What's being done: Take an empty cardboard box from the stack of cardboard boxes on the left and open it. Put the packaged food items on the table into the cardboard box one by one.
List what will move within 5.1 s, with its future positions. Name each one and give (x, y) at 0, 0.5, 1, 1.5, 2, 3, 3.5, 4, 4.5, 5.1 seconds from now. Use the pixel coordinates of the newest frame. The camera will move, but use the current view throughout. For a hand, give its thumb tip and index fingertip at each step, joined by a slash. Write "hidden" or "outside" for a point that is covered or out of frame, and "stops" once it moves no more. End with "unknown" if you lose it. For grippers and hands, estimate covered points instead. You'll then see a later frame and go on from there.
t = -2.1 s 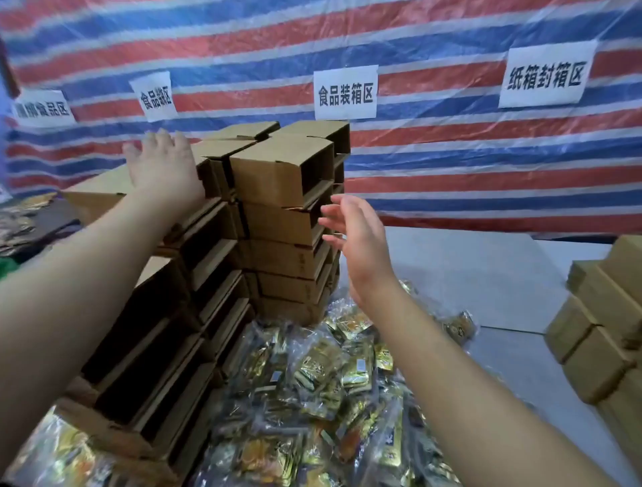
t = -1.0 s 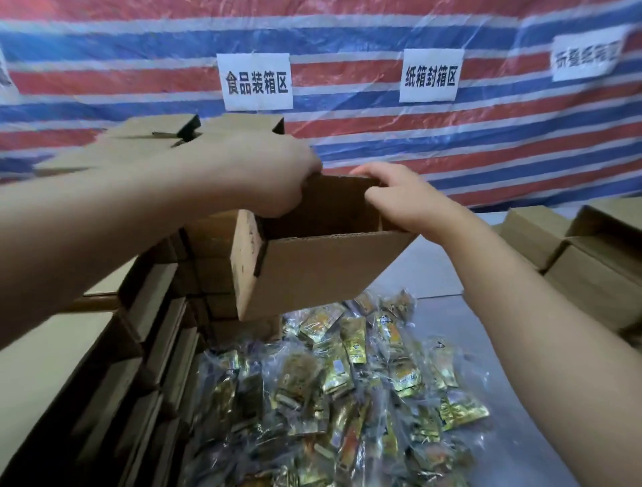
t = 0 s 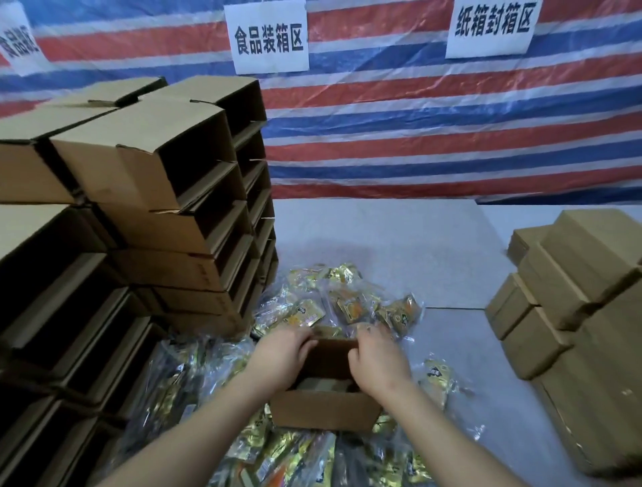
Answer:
small open cardboard box: (326, 387) (328, 395) (332, 395) (309, 384) (285, 397) (269, 392) (269, 392) (274, 404) (281, 397) (284, 402)
clear bag of gold snack packets: (227, 374) (227, 374) (227, 374) (240, 378) (219, 376) (317, 229) (327, 260) (265, 370) (271, 398) (267, 404)
left hand: (316, 337)/(309, 343) (318, 347)/(315, 352) (325, 341)/(323, 338) (250, 392)/(230, 377) (214, 363)/(204, 369) (292, 215)/(307, 227) (262, 313)/(269, 304) (249, 349)/(257, 358) (255, 348)/(260, 364) (256, 354)/(261, 369)
right hand: (357, 345)/(356, 339) (361, 355)/(360, 350) (363, 357)/(362, 359) (348, 348)/(350, 356) (320, 356)/(323, 363) (307, 221)/(285, 217) (311, 262)/(308, 232) (267, 389)/(265, 378) (276, 419)/(269, 384) (267, 400)/(278, 413)

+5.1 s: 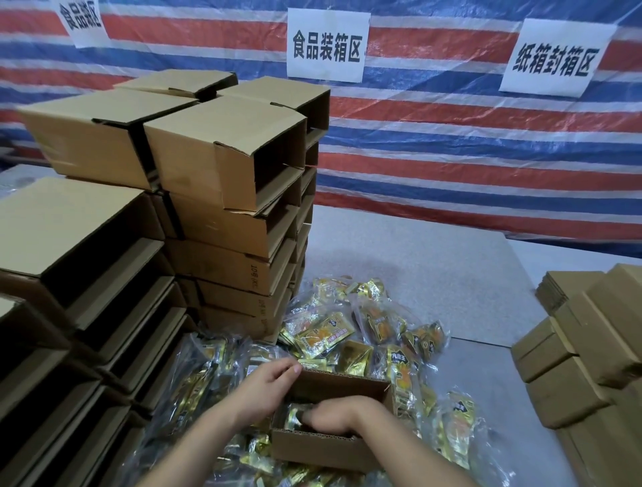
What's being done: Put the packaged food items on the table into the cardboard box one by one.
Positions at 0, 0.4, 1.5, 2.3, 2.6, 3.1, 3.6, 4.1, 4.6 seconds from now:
small open cardboard box: (331, 422) (332, 419) (335, 400) (335, 400) (335, 400) (335, 400) (331, 420) (329, 426) (338, 425)
clear bag of gold snack packets: (299, 417) (325, 416) (325, 416) (325, 416) (325, 416) (325, 416) (325, 416) hidden hidden
clear bag of gold snack packets: (324, 333) (324, 333) (330, 324) (362, 253) (393, 243) (405, 272) (354, 345) (309, 392) (330, 424)
left hand: (300, 365)/(303, 382) (301, 364)/(306, 373) (333, 349)/(323, 321) (378, 270)/(358, 250) (402, 244)/(397, 242) (426, 293)/(405, 244) (298, 362)/(303, 360) (290, 362)/(303, 379) (299, 365)/(308, 385)
right hand: (301, 414)/(307, 428) (331, 361)/(330, 378) (402, 333)/(409, 357) (390, 262)/(389, 271) (415, 224)/(371, 238) (405, 251)/(376, 256) (335, 361)/(327, 328) (317, 412)/(305, 397) (318, 429)/(316, 392)

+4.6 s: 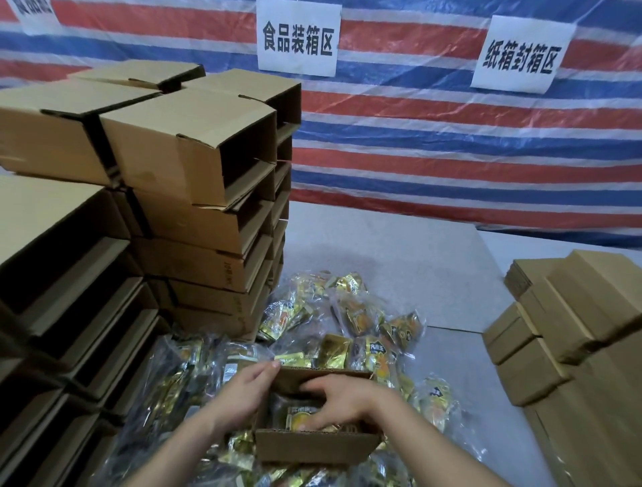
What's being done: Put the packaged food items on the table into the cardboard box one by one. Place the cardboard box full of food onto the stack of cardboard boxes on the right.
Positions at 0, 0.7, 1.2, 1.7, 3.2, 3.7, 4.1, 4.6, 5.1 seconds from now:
small open cardboard box: (317, 418) (315, 417) (317, 418) (388, 338) (464, 293) stops
clear bag of gold snack packets: (309, 418) (316, 416) (316, 416) (395, 324) (468, 288) (464, 279) stops
left hand: (277, 361)/(287, 380) (276, 361)/(286, 378) (281, 357)/(289, 374) (349, 249)/(372, 280) (392, 327)/(385, 306) (383, 334)/(373, 315) (378, 330)/(371, 313) (373, 320)/(369, 316) (363, 295)/(362, 280)
right hand: (296, 423)/(295, 387) (307, 357)/(304, 365) (339, 379)/(339, 383) (429, 322)/(435, 330) (490, 289)/(489, 294) (471, 269)/(477, 270) (458, 287)/(461, 289) (452, 283)/(463, 284) (430, 251)/(429, 251)

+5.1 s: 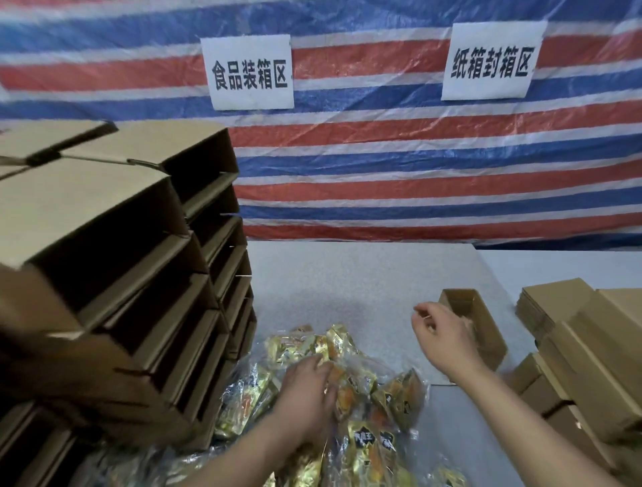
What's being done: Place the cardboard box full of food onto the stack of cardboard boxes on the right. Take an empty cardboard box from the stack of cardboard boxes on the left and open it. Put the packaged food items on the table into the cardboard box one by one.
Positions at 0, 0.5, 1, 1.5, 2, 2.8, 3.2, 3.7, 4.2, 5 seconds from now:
small open cardboard box: (80, 241) (80, 241) (59, 236) (83, 238) (220, 250) outside outside outside outside outside
clear bag of gold snack packets: outside outside outside outside outside outside outside outside (303, 480) (291, 478)
left hand: (335, 380)/(334, 356) (265, 408)/(269, 375) (73, 242)/(41, 184) (39, 231)/(57, 190) outside/(80, 165) outside outside (266, 458)/(272, 468) (314, 466)/(298, 422) (293, 446)/(295, 445)
right hand: (413, 313)/(412, 310) (325, 346)/(318, 339) (260, 334)/(258, 308) (164, 268)/(177, 230) (216, 171)/(192, 69) outside outside outside outside (349, 484)/outside

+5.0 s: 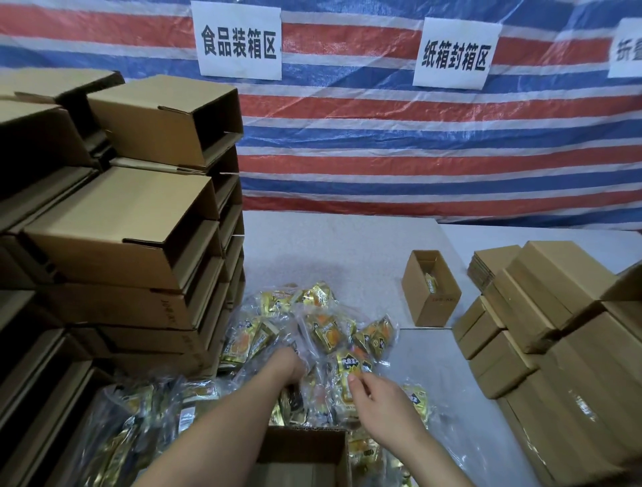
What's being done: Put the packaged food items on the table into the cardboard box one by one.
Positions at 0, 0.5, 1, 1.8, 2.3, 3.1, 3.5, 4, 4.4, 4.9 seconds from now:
small open cardboard box: (299, 461) (299, 461) (299, 461) (299, 461) outside outside outside outside (281, 477) (281, 477)
clear bag of gold snack packets: (296, 387) (317, 308) (347, 310) (316, 374) (260, 471) (259, 478) (285, 481) stops
clear bag of gold snack packets: (254, 408) (254, 408) (254, 408) (254, 408) (254, 408) (254, 408) (254, 408) (254, 408) (272, 392) (271, 393)
left hand: (296, 365)/(295, 367) (305, 280)/(321, 291) (331, 271)/(293, 250) (270, 399)/(273, 400) (256, 404)/(254, 434) (256, 408)/(251, 439) (256, 407)/(257, 437) (250, 392)/(262, 411) (265, 399)/(265, 362) (262, 416)/(263, 376)
right hand: (349, 373)/(357, 402) (326, 291)/(318, 301) (357, 273)/(326, 274) (307, 353)/(302, 329) (259, 486)/(277, 471) outside/(278, 483) (265, 432)/(270, 450) (301, 394)/(314, 421) (318, 365)/(328, 395) (319, 358)/(326, 389)

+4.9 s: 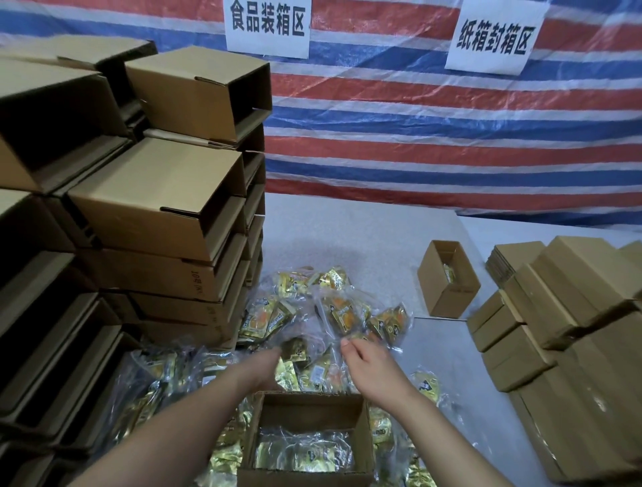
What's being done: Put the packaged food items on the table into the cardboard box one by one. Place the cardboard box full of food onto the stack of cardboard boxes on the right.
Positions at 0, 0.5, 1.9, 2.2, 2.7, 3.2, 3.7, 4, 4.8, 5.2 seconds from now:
small open cardboard box: (306, 442) (306, 442) (306, 442) (309, 447) (306, 463) (307, 459) (302, 464) (307, 465) (421, 333) (490, 340)
clear bag of gold snack packets: (289, 370) (289, 363) (381, 311) (370, 345) (301, 416) (291, 446) (272, 450) (306, 450) (417, 338) (477, 343)
left hand: (279, 390)/(280, 353) (293, 375)/(282, 336) (301, 283)/(314, 295) (295, 378)/(297, 382) (273, 380)/(284, 388) (273, 381)/(283, 396) (273, 383)/(282, 398) (273, 382)/(283, 397) (417, 314)/(374, 302) (468, 341)/(470, 350)
right hand: (341, 338)/(347, 367) (342, 334)/(341, 357) (379, 292)/(347, 292) (370, 333)/(337, 330) (308, 447)/(286, 416) (303, 463)/(292, 427) (278, 444)/(289, 459) (312, 382)/(308, 363) (445, 324)/(442, 325) (507, 341)/(501, 337)

